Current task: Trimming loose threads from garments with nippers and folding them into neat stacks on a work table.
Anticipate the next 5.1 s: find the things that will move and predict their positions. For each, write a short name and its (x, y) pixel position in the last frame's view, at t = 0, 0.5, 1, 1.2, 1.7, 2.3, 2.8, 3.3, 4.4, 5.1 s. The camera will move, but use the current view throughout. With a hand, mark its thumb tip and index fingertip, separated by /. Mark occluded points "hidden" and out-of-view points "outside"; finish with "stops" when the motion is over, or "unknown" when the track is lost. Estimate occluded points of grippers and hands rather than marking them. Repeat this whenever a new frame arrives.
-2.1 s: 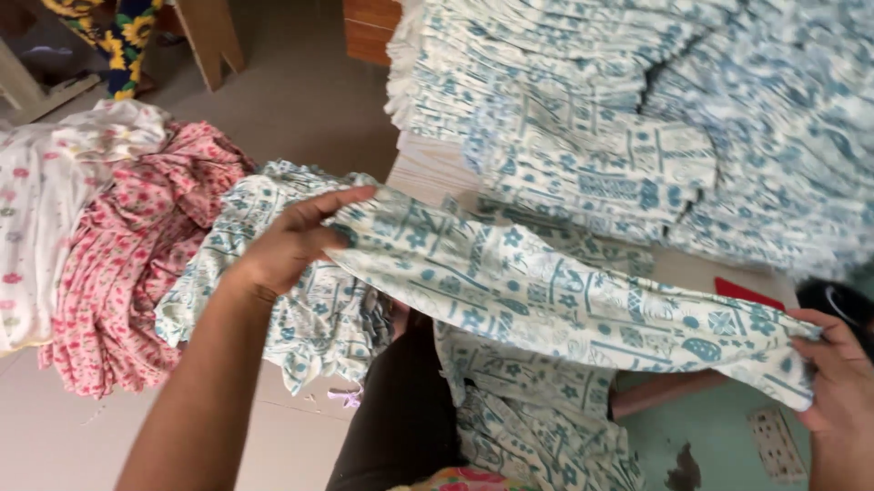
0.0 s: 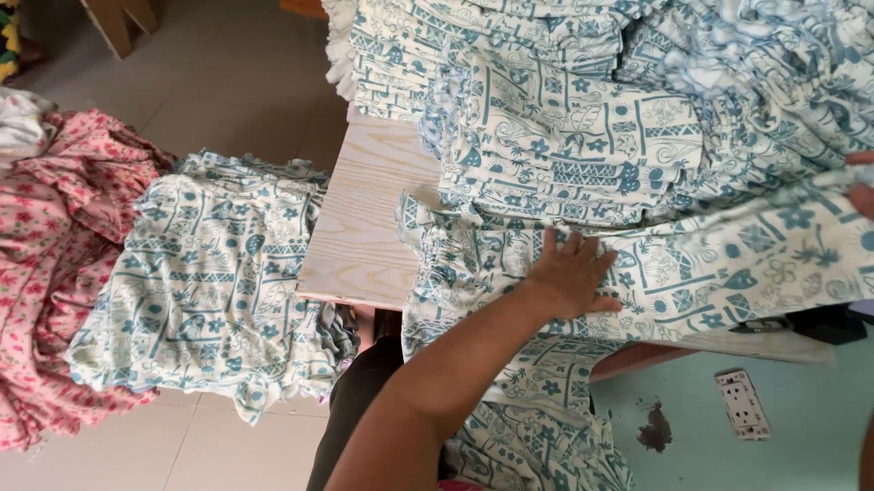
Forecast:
teal-print white pants: (642, 280) (541, 279) (531, 277) (550, 271) (550, 271) hidden hidden hidden hidden hidden
teal-print white shirt: (546, 361) (546, 361) (546, 361) (546, 361) (530, 350) (563, 282) (550, 290) stops
teal-print white shirt: (205, 280) (205, 280) (205, 280) (205, 280) (205, 280) (205, 280) (205, 280) (200, 284) (378, 437) (416, 397)
left hand: (624, 304)/(609, 257) (484, 253)/(475, 192) (493, 268)/(471, 234) (461, 274)/(459, 248) (438, 385)/(441, 374) (440, 226)/(450, 215) (302, 274)/(307, 269) (262, 351)/(257, 354) (461, 414)/(451, 368) (315, 479)/(319, 449)

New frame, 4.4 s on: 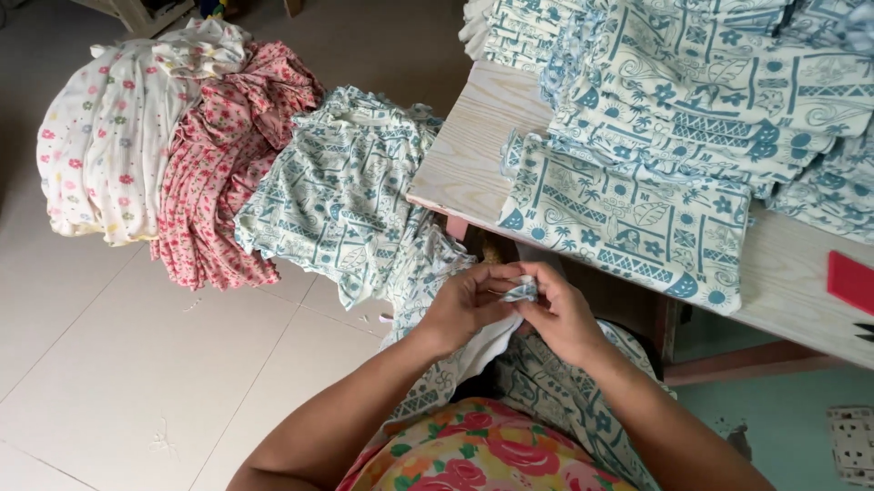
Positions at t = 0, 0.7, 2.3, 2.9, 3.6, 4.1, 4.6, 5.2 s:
teal-print white shirt: (444, 321) (483, 299) (732, 259) (619, 249) (633, 228) (642, 216) (620, 228) (626, 234)
left hand: (519, 307)/(519, 272) (389, 334)/(397, 314) (493, 295)/(526, 292) (562, 154)/(562, 139) (571, 140)/(580, 131) (584, 105)/(596, 85) (598, 182)/(590, 161) (502, 235)/(488, 225)
right hand: (516, 302)/(512, 265) (609, 246)/(586, 236) outside (734, 201)/(722, 190) (767, 195)/(763, 195) (772, 171)/(778, 158) (659, 205)/(668, 178) (679, 326)/(680, 331)

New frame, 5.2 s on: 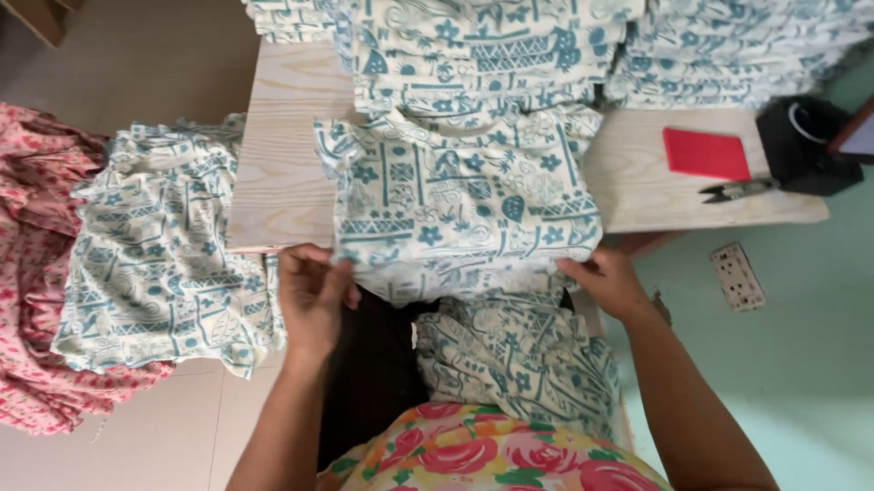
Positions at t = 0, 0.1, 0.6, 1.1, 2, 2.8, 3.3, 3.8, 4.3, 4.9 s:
teal-print white pants: (516, 366) (516, 366) (520, 385) (530, 392) outside (856, 307) (842, 375) (744, 361) (725, 343) (748, 345)
left hand: (341, 260)/(321, 256) (339, 261)/(330, 259) (455, 347)/(450, 328) (477, 393)/(459, 399) outside (769, 198)/(819, 209) (850, 328)/outside outside/(846, 300) outside (813, 300)/outside
right hand: (558, 267)/(564, 267) (558, 266)/(562, 259) (615, 461)/(616, 461) (605, 428)/(605, 434) unknown

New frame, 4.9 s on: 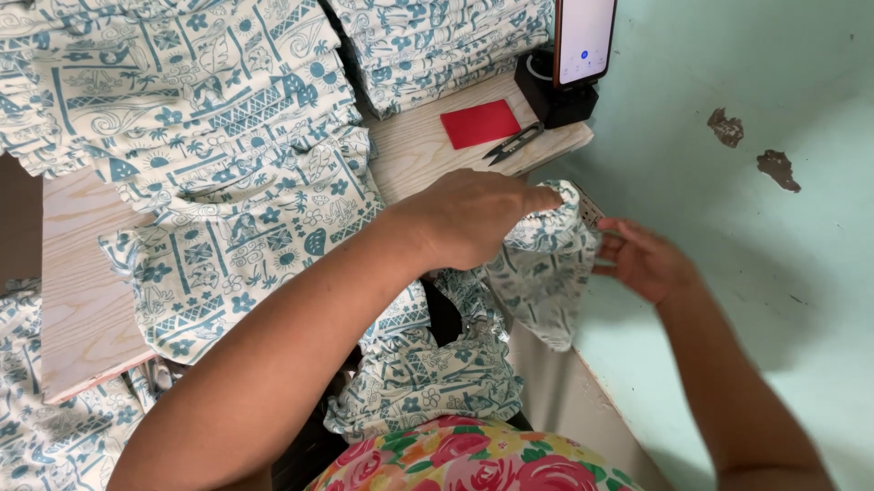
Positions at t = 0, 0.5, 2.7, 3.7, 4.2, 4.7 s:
teal-print white shirt: (253, 266) (253, 266) (253, 266) (253, 266) (253, 266) (259, 337)
teal-print white pants: (546, 273) (548, 361) (86, 305) (292, 226) (279, 230) (254, 244)
left hand: (495, 230)/(558, 197) (478, 331)/(542, 326) outside (198, 237)/(173, 198) (177, 268)/(137, 225) (204, 381)/(206, 376)
right hand: (626, 231)/(605, 226) (618, 358)/(614, 360) (336, 190)/(328, 167) (337, 174)/(333, 145) (343, 184)/(336, 157) (412, 298)/(404, 291)

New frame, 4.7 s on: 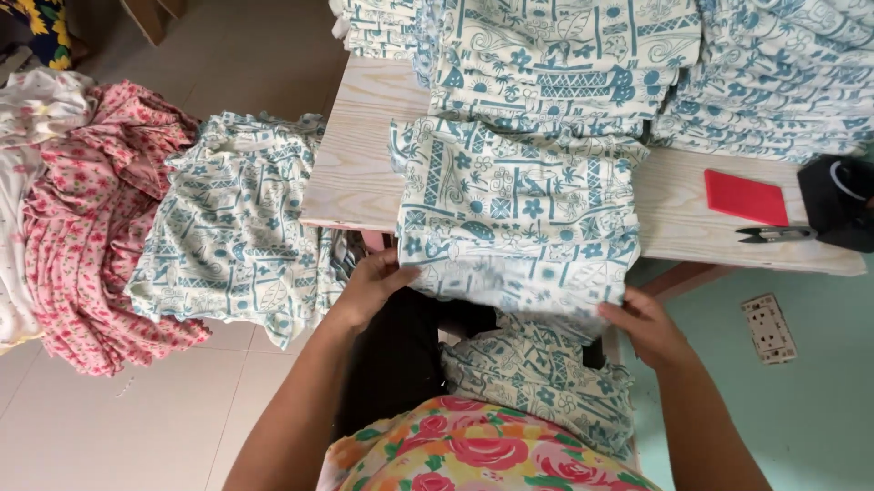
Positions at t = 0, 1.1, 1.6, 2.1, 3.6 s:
teal-print white shirt: (516, 266) (519, 194) (503, 197) stops
teal-print white shirt: (232, 225) (232, 225) (232, 225) (206, 223) (408, 326)
left hand: (417, 271)/(416, 268) (433, 160)/(418, 123) (298, 285)/(282, 285) (283, 263)/(278, 269) (466, 298)/(465, 299)
right hand: (603, 308)/(593, 296) (639, 193)/(642, 166) unknown

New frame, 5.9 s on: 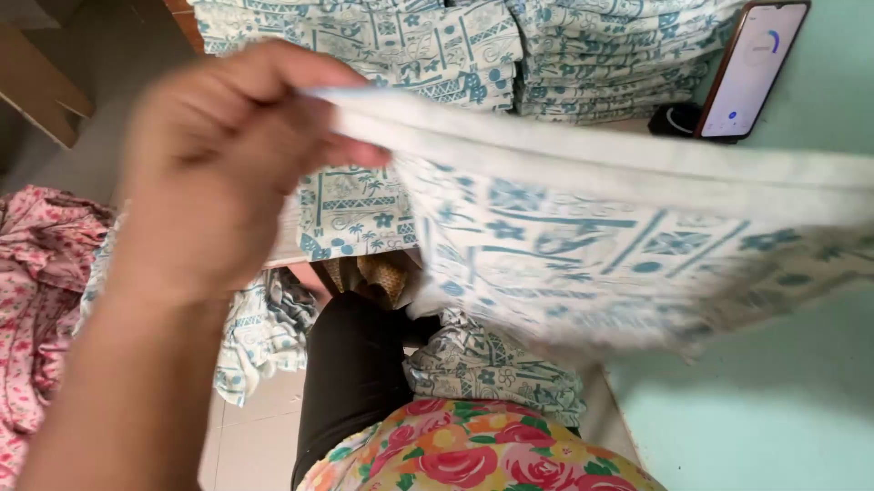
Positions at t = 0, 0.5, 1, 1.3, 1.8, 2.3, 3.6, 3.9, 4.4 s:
teal-print white shirt: (601, 232) (444, 155) (393, 169) (421, 241) (417, 201) (428, 201) (428, 189) stops
black thread nippers: (633, 175) (633, 175) (633, 175) (633, 175) (633, 175) (633, 175) (593, 147) (505, 129) (480, 137)
left hand: (329, 110)/(358, 86) outside (108, 253)/(154, 223) (329, 332)/(336, 331) (363, 162)/(361, 151) (375, 155)/(375, 145) (437, 80)/(441, 86) (408, 51)/(411, 52) (372, 30)/(376, 33)

